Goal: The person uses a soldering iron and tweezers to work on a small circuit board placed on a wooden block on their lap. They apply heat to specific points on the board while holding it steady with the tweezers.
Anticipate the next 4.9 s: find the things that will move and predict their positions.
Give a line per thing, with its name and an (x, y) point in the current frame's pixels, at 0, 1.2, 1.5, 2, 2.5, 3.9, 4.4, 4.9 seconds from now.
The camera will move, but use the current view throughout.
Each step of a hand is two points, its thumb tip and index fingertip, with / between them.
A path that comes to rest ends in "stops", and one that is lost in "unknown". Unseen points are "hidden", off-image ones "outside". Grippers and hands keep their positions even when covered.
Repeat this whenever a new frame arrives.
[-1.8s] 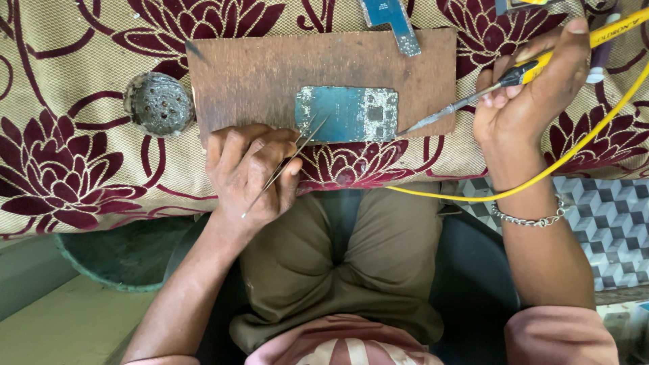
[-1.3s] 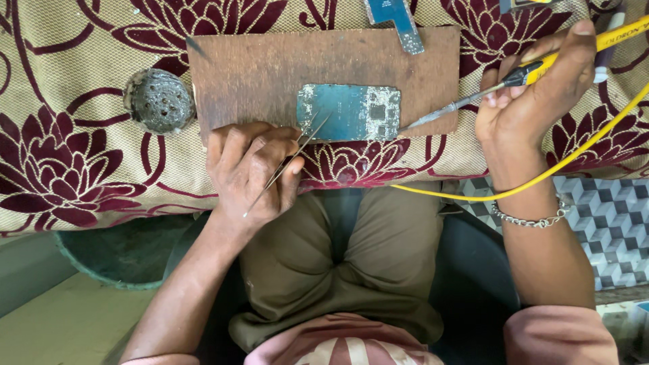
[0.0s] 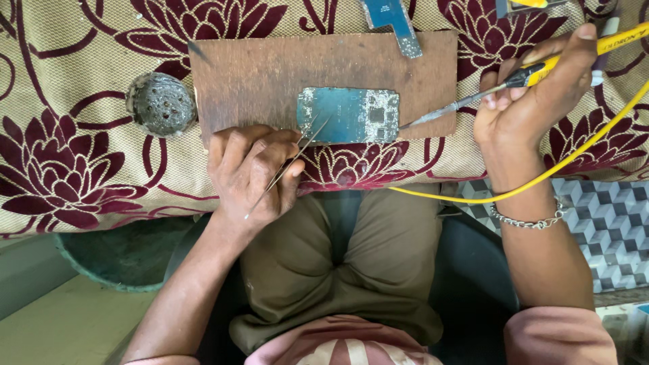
yellow soldering iron: (533, 74) (530, 76) (529, 75) (527, 71) (527, 68) (512, 70) stops
metal tweezers: (287, 167) (274, 172) (277, 174) (292, 166) (290, 171) (276, 160) (284, 161) (270, 146)
left hand: (306, 156)/(289, 143) (300, 165)/(277, 149) (303, 167)/(280, 150) (310, 158)/(293, 141) (304, 159)/(294, 147) (290, 147)/(279, 144) (292, 146)/(287, 141) (284, 142)/(281, 127)
right hand: (592, 43)/(536, 75) (587, 43)/(534, 73) (590, 38)/(535, 71) (592, 40)/(532, 74) (609, 49)/(530, 72) (593, 47)/(517, 69) (588, 48)/(516, 69) (586, 53)/(518, 69)

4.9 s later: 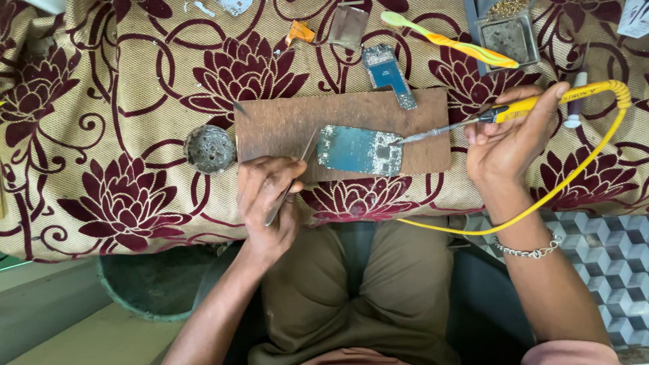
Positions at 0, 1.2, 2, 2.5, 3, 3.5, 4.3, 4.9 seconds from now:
left hand: (303, 177)/(301, 164) (301, 174)/(299, 168) (291, 172)/(292, 166) (294, 173)/(290, 168) (301, 177)/(298, 172) (295, 176)/(293, 173) (292, 174)/(291, 169) (288, 173)/(284, 168)

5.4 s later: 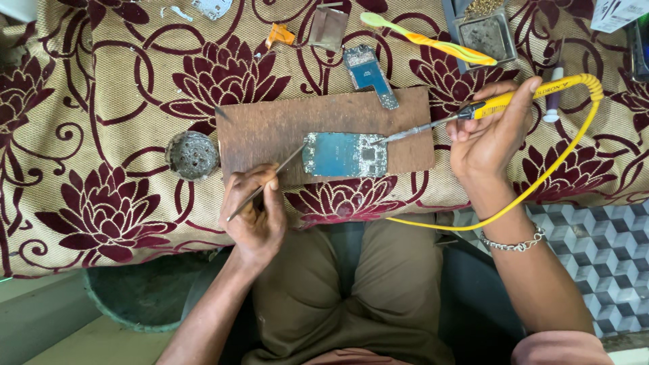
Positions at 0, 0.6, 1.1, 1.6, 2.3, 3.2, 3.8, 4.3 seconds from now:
right hand: (545, 87)/(487, 104) (544, 86)/(487, 108) (544, 85)/(488, 104) (526, 81)/(482, 104) (521, 82)/(480, 104) (515, 79)/(477, 103) stops

